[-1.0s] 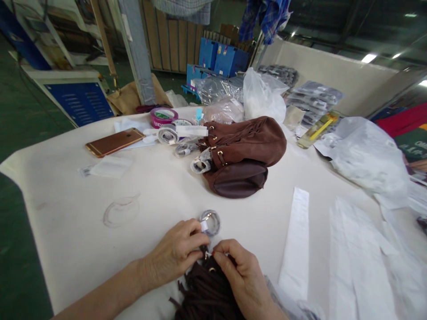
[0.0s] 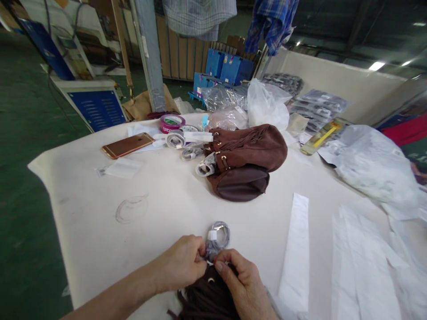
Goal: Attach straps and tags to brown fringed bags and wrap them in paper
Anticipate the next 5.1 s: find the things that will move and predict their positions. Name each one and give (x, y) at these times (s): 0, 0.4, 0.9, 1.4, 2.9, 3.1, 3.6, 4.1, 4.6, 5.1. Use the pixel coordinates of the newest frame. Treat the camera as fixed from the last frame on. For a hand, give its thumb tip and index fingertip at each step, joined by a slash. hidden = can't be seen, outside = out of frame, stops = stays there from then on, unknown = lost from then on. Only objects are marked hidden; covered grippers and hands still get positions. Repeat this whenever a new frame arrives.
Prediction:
dark brown fringed bag: (207, 300) (209, 310) outside outside outside outside outside outside outside outside
coiled strap in plastic wrap: (218, 236) (225, 244) (229, 254) (234, 252) (217, 252) stops
left hand: (199, 267)/(203, 266) (212, 281)/(211, 272) (221, 299)/(213, 282) (234, 286)/(226, 280) (222, 273)/(216, 275) (223, 274)/(217, 278) (217, 281)/(217, 282) (202, 291)/(210, 296) (191, 286)/(202, 286) (189, 282)/(197, 288)
right hand: (219, 262)/(218, 273) (224, 265)/(222, 276) (232, 271)/(229, 281) (243, 279)/(238, 288) (225, 286)/(223, 300) (223, 286)/(221, 300) (221, 292)/(224, 305) (219, 289)/(220, 299) (221, 282)/(206, 271) (211, 291)/(203, 288)

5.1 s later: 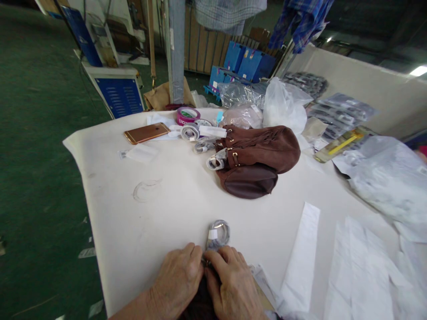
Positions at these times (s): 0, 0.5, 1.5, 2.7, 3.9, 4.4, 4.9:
dark brown fringed bag: (202, 307) (201, 303) (202, 306) (213, 308) (213, 308) outside outside
hang tag with clear sachet and string: hidden (260, 289) (260, 289) (243, 302) (192, 297) (169, 264) (159, 244)
left hand: (192, 260)/(198, 266) (187, 251)/(195, 247) (198, 259)/(203, 267) (205, 260)/(200, 264) unknown
right hand: (211, 270)/(204, 267) (214, 270)/(207, 262) (213, 269)/(207, 260) (237, 293)/(231, 262) (196, 300)/(200, 312) (226, 290)/(219, 276) (225, 293)/(216, 278)

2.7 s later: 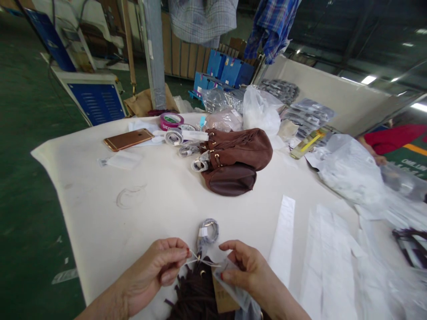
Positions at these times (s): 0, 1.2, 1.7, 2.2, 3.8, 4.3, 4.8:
dark brown fringed bag: (200, 298) (200, 298) (236, 311) (233, 306) (241, 316) (239, 316) (233, 314)
coiled strap in plastic wrap: (208, 232) (208, 232) (208, 232) (208, 232) (225, 285) (225, 285) (224, 292)
hang tag with clear sachet and string: (227, 286) (179, 288) (156, 262) (144, 243) (177, 254) stops
right hand: (222, 280)/(217, 255) (183, 292)/(188, 304) (213, 280)/(206, 269) (214, 285)/(204, 273) (222, 315)/outside (222, 316)/(219, 314) (222, 294)/(209, 294)

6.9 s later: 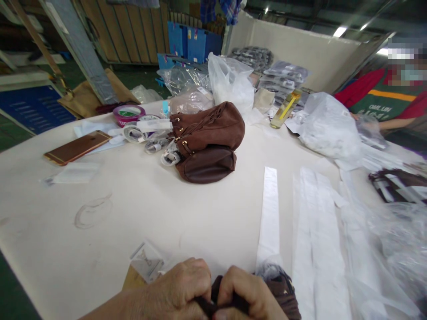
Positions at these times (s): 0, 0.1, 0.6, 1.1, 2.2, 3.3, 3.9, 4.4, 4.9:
dark brown fringed bag: (230, 304) (227, 304) (225, 306) (228, 308) (234, 309) outside outside outside outside
translucent wrapping paper band: (243, 314) (243, 314) (243, 314) (243, 314) (243, 314) outside outside outside outside
left hand: (208, 317)/(201, 315) (210, 315)/(199, 314) (198, 315)/(198, 316) (202, 314)/(202, 314) (210, 281)/(220, 275) outside outside unknown
right hand: (220, 293)/(219, 298) (223, 284)/(214, 280) (213, 277)/(205, 281) (219, 274)/(208, 279) (227, 265)/(218, 268) outside outside outside outside

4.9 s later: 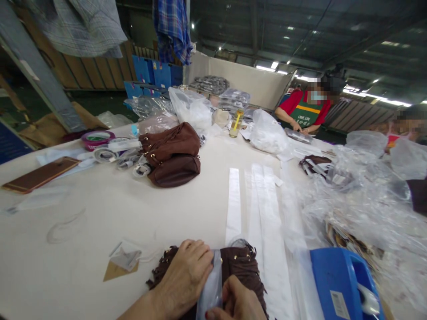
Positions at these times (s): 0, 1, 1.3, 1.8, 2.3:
dark brown fringed bag: (210, 284) outside outside outside outside
translucent wrapping paper band: (211, 286) outside outside outside outside
left hand: (205, 261)/(213, 263) (209, 253)/(205, 256) (208, 259)/(209, 255) outside outside
right hand: (215, 308)/(223, 297) (218, 251)/(214, 251) (213, 270)/(209, 255) outside outside

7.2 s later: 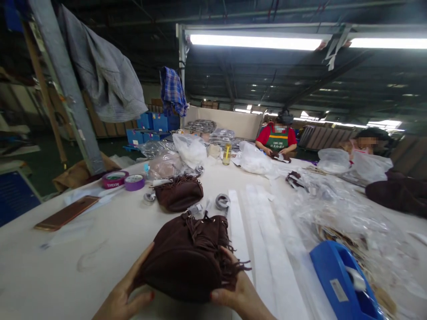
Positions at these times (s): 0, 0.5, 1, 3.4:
brown fringed bag with attached strap: (187, 256) (186, 263) (180, 260) (196, 253)
left hand: (149, 276)/(150, 245) (157, 291)/(154, 267) (161, 260)/(148, 264) unknown
right hand: (215, 301)/(219, 249) (207, 286)/(214, 252) (194, 280)/(204, 265) (132, 283)/(137, 261)

